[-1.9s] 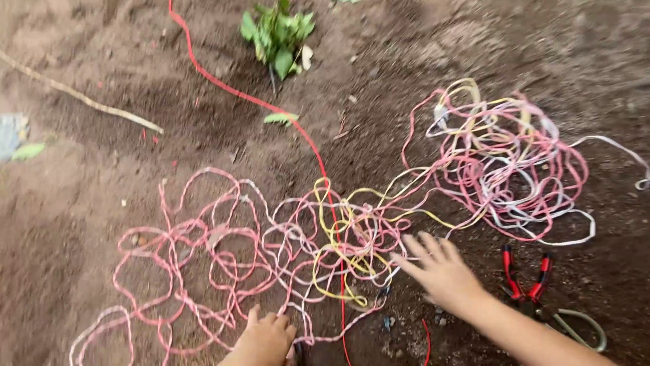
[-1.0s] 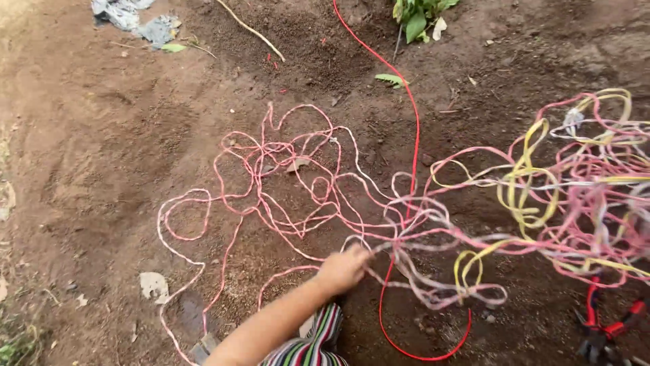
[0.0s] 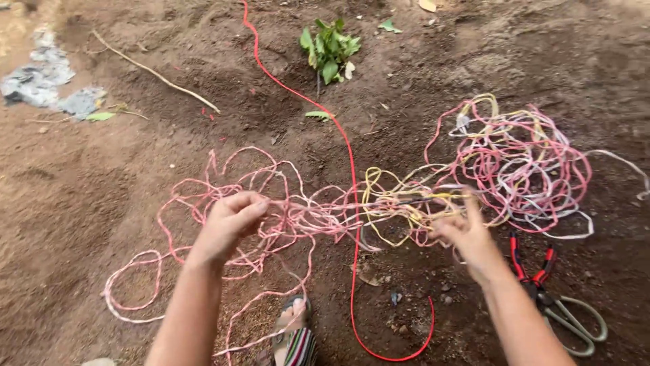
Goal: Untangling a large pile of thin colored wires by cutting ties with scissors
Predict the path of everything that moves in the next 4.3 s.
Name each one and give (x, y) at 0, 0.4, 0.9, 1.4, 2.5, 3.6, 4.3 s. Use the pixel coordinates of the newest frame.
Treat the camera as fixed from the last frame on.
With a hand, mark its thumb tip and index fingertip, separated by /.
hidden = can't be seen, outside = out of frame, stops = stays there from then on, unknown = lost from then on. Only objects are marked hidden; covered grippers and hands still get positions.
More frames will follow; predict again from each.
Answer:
tangled pink, yellow and white wires: (381, 206) (390, 208) (420, 212) (410, 217) (381, 211) (389, 212) (390, 211)
left hand: (266, 206)/(264, 213) (329, 266)/(327, 231) (385, 251)/(392, 248) (402, 269)/(404, 278) (382, 278)/(391, 271) (395, 274)/(391, 274) (393, 272)/(399, 273)
right hand: (438, 222)/(468, 184) (480, 202)/(468, 175) (489, 262)/(491, 254) (513, 283)/(514, 276) (408, 268)/(402, 258) (405, 268)/(400, 259) (410, 268)/(400, 264)

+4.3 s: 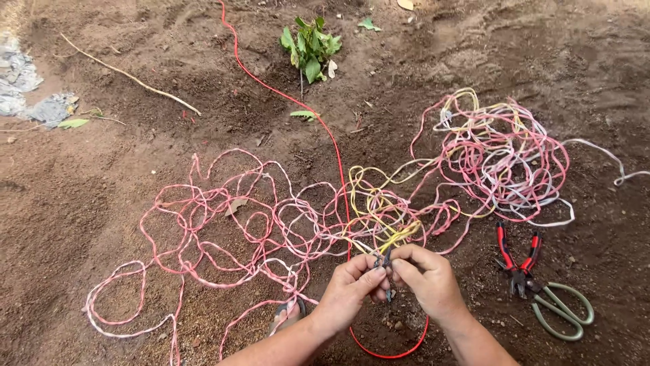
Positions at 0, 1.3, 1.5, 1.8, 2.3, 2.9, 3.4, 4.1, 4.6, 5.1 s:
tangled pink, yellow and white wires: (376, 211) (366, 211) (366, 210) (366, 210) (364, 209) (356, 211) (350, 222) (373, 208) (379, 207) (381, 206)
left hand: (381, 271)/(387, 272) (373, 268)/(369, 272) (371, 266)/(366, 268) (371, 266)/(364, 268) (369, 267)/(360, 271) (364, 257)/(365, 259) (370, 270)/(363, 274) (379, 268)/(383, 270) (382, 266)/(382, 279) (379, 267)/(382, 269)
right hand: (397, 266)/(387, 263) (383, 265)/(378, 260) (395, 269)/(389, 274) (398, 267)/(399, 279) (391, 259)/(379, 254) (393, 251)/(398, 252) (391, 271)/(390, 256) (407, 252)/(399, 262) (395, 262)/(395, 268) (394, 252)/(389, 261)

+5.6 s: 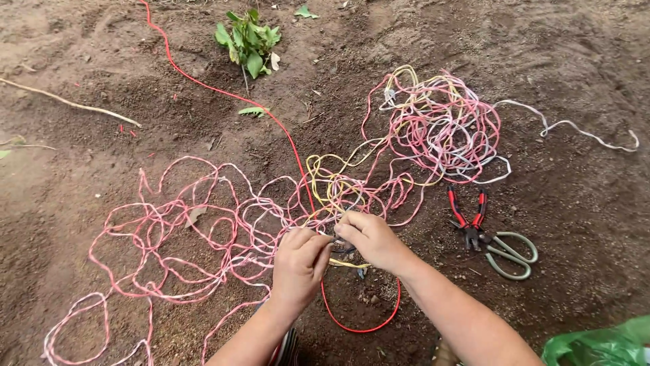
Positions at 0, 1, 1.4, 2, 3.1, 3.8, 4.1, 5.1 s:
tangled pink, yellow and white wires: (335, 193) (311, 202) (312, 201) (323, 194) (309, 200) (308, 204) (308, 203) (352, 190)
left hand: (329, 246)/(330, 241) (326, 260)/(327, 258) (331, 267)/(331, 258) (334, 269)/(336, 257) (319, 267)/(328, 249) (318, 255)/(328, 264) (321, 259)/(326, 267) (339, 274)/(343, 272)
right hand: (338, 228)/(342, 239) (341, 251)/(337, 249) (347, 248)/(347, 255) (348, 245)/(342, 246) (347, 263)/(340, 265) (324, 266)/(319, 257) (328, 257)/(329, 254) (432, 195)/(440, 213)

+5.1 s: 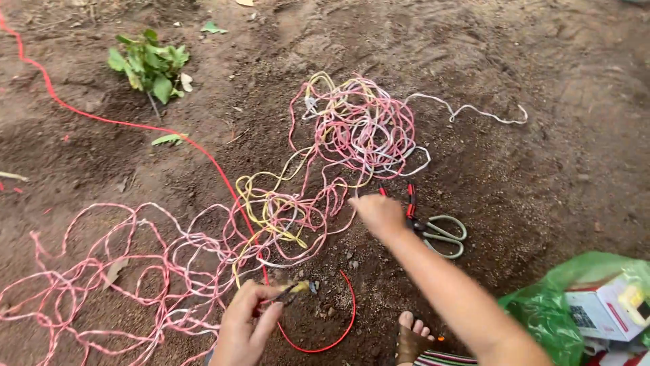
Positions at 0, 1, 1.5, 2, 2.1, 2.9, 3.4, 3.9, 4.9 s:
tangled pink, yellow and white wires: (274, 213) (248, 229) (216, 246) (202, 261) (198, 262) (197, 259) (195, 257) (193, 261) (190, 261)
green-handled scissors: (433, 233) (445, 241) (385, 270) (284, 317) (284, 316) (275, 328) (283, 328) (261, 346) (256, 347)
left hand: (275, 304)/(279, 301) (256, 308)/(255, 291) (227, 307)/(216, 295) (202, 319)/(191, 299) (198, 321)/(188, 303) (194, 322)/(188, 300) (193, 322)/(182, 303) (190, 324)/(182, 312) (190, 330)/(189, 320)
right hand: (360, 198)/(370, 213) (465, 252)/(450, 231) unknown

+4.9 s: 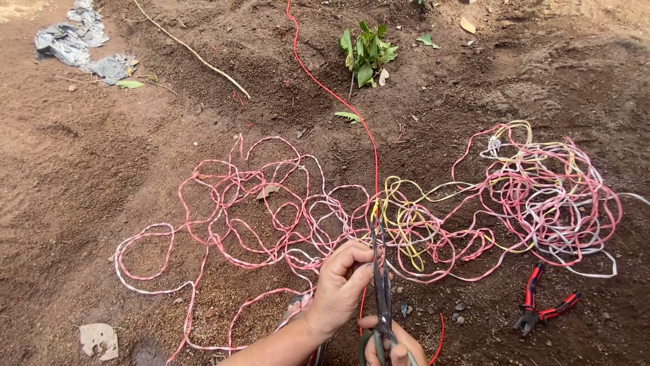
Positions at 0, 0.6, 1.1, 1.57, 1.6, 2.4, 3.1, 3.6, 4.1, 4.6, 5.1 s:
tangled pink, yellow and white wires: (402, 220) (406, 222) hidden hidden hidden (391, 232) (386, 235) (373, 236) (383, 233) (392, 233) (393, 232)
green-handled scissors: (384, 320) (392, 329) (454, 343) (555, 365) outside (517, 304) (516, 322) stops
right hand: (403, 345)/(362, 322) (412, 352)/(371, 344) unknown

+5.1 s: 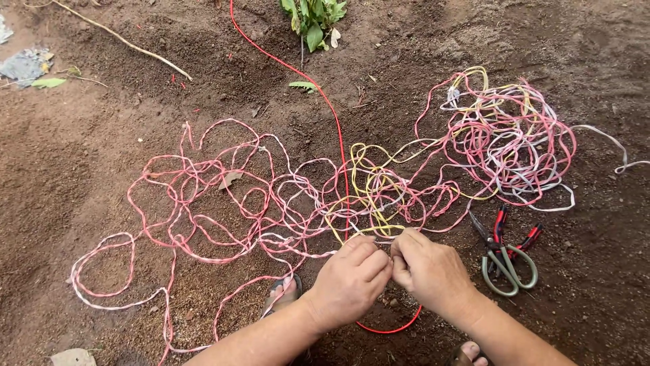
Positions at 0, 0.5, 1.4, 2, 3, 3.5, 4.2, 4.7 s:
tangled pink, yellow and white wires: (374, 189) (374, 191) (370, 191) (374, 187) (373, 188) (367, 190) (378, 183) (391, 184)
left hand: (387, 274)/(390, 262) (370, 259)/(373, 260) (362, 245)/(368, 252) (369, 249)/(365, 250) (370, 251)/(362, 255) (344, 235)/(352, 237) (355, 247)/(362, 226) (352, 247)/(356, 230)
right hand: (401, 257)/(402, 254) (417, 237)/(403, 230) (376, 249)/(370, 234) (385, 252)/(380, 250) (376, 265)/(380, 265) (403, 269)/(402, 267) (433, 258)/(434, 281) unknown

